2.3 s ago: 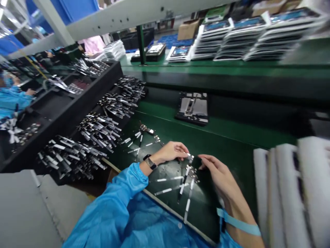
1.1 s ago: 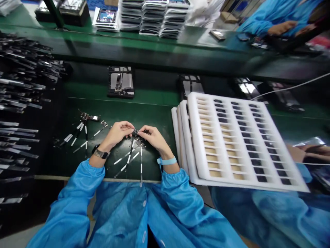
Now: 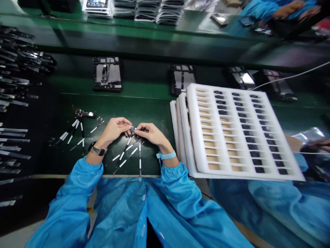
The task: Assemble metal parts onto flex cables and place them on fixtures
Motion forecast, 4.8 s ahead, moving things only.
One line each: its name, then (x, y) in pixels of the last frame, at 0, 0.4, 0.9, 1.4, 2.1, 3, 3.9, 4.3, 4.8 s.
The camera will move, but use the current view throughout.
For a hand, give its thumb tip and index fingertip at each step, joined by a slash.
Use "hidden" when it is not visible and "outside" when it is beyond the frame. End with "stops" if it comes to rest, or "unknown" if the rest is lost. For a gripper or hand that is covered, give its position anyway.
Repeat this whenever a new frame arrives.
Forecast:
black flex cable with white labels: (126, 146) (126, 146) (126, 146) (125, 145) (139, 141) hidden (154, 88) stops
black flex cable with white labels: (123, 152) (123, 152) (123, 152) (123, 152) (123, 152) (123, 152) (125, 157) (124, 144) (128, 147)
left hand: (134, 128)/(131, 126) (135, 127)/(130, 126) (135, 128)/(131, 127) (133, 128)/(131, 126) (134, 121)/(129, 120) unknown
right hand: (133, 132)/(137, 134) (133, 132)/(136, 133) (133, 132)/(135, 133) (130, 133)/(132, 131) (140, 123)/(136, 121) (155, 111)/(153, 113) (144, 117)/(146, 118) (141, 119)/(141, 122) (136, 128)/(136, 129)

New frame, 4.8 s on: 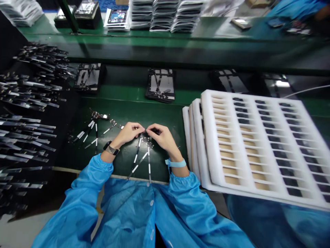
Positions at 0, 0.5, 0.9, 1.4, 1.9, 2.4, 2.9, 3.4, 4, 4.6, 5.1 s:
black flex cable with white labels: (138, 149) (137, 150) (139, 148) (139, 147) (143, 149) (138, 151) (139, 151) (139, 151) (147, 134) (148, 137) (149, 138)
left hand: (145, 130)/(144, 133) (146, 131)/(144, 134) (145, 130)/(145, 133) (145, 131)/(144, 127) (145, 132)/(142, 128) (145, 135)/(142, 132) (147, 135)/(142, 132) (147, 135)/(142, 132) (150, 122)/(145, 119) stops
right hand: (147, 131)/(147, 132) (146, 132)/(145, 133) (148, 130)/(147, 132) (146, 131)/(146, 132) (146, 132)/(145, 133) (144, 136)/(145, 136) (144, 136)/(145, 136) (143, 136)/(145, 136) (152, 125)/(149, 125) (156, 120)/(152, 124) (153, 121)/(152, 126)

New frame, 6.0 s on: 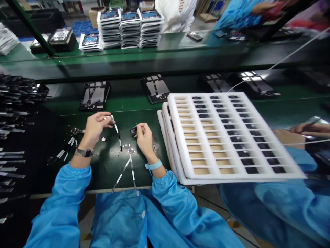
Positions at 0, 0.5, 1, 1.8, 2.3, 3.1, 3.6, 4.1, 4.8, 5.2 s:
black flex cable with white labels: (118, 133) (148, 64) (147, 78) (145, 100) (146, 94) (141, 93) (137, 92) (135, 94) (125, 89) (121, 93)
small black module: (134, 130) (143, 127) (140, 130) (137, 136) hidden hidden hidden hidden hidden hidden
left hand: (114, 117)/(111, 115) (145, 58)/(149, 55) unknown
right hand: (138, 125)/(137, 128) (148, 119)/(146, 124) (143, 121)/(142, 124) (135, 126)/(137, 128) (139, 122)/(139, 126) (138, 124)/(137, 126) (138, 124)/(137, 126) (138, 124)/(137, 126) (137, 124)/(136, 127) (139, 124)/(139, 126)

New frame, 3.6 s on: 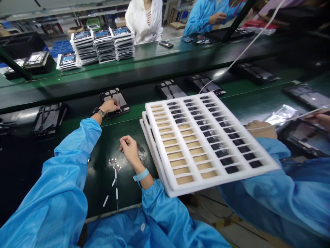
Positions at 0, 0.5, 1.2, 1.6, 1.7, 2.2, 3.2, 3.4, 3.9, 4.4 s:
black flex cable with white labels: (118, 107) (116, 108) (105, 105) (70, 116) stops
black flex cable with white labels: (116, 185) (116, 185) (116, 185) (116, 185) (116, 185) (112, 185) (106, 174) (107, 175) (104, 177) (106, 178)
left hand: (120, 109)/(118, 108) (119, 110)/(117, 109) (109, 115)/(107, 114) (107, 130)/(106, 126) (109, 147)/(109, 142) (112, 160)/(110, 159) (107, 153)/(108, 150) (108, 154)/(108, 151) (108, 156)/(109, 154) (109, 157)/(109, 155)
right hand: (120, 139)/(121, 141) (120, 139)/(121, 141) (119, 140)/(120, 142) (121, 140)/(122, 141) (122, 139)/(123, 140) (116, 144)/(118, 145) (109, 155)/(111, 157) (110, 155)/(111, 157) (108, 158)/(111, 159) (108, 159)/(111, 159)

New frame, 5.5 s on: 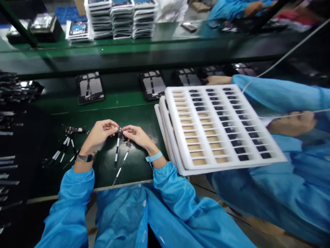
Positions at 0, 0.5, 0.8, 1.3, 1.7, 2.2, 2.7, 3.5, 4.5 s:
black flex cable with white labels: (118, 148) (152, 78) (155, 92) (143, 93) stops
black flex cable with white labels: (122, 165) (122, 165) (122, 165) (122, 165) (122, 165) (128, 153) (123, 150) (122, 152) (115, 143)
small black parts with metal tabs: hidden hidden hidden hidden hidden hidden hidden (207, 108) (132, 136)
left hand: (121, 128)/(119, 127) (149, 67)/(151, 65) (151, 93)/(153, 93) (129, 112)/(129, 110) (127, 143)/(129, 142) (125, 135)/(126, 134) (119, 133)/(117, 130) (119, 134)/(117, 132) (108, 130)/(109, 124)
right hand: (123, 132)/(123, 131) (136, 119)/(135, 121) (136, 119)/(134, 121) (142, 116)/(143, 122) (205, 140)/(200, 143) (195, 121)/(193, 119) (209, 105)/(202, 103) (201, 111)/(199, 108) (129, 135)/(131, 131)

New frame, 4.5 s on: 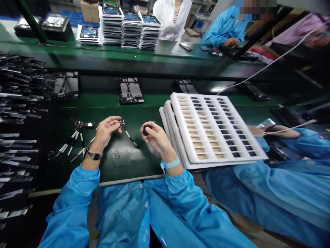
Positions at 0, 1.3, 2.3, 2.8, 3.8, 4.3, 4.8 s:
black flex cable with white labels: (129, 136) (129, 147) (131, 150) (131, 150) (128, 153) (126, 153) (126, 149)
small black parts with metal tabs: (146, 130) (139, 135) (141, 132) (140, 134) (139, 137) (137, 137) (136, 139)
left hand: (122, 124)/(121, 120) (126, 129)/(126, 127) (130, 132)/(129, 131) (132, 132)/(130, 132) (132, 136)/(130, 136) (132, 136)/(129, 136) (127, 132)/(125, 131)
right hand: (145, 128)/(144, 126) (135, 129)/(137, 130) (134, 133)/(134, 134) (133, 135)/(133, 136) (131, 140)/(134, 142) (130, 140)/(133, 142) (133, 134)/(131, 134)

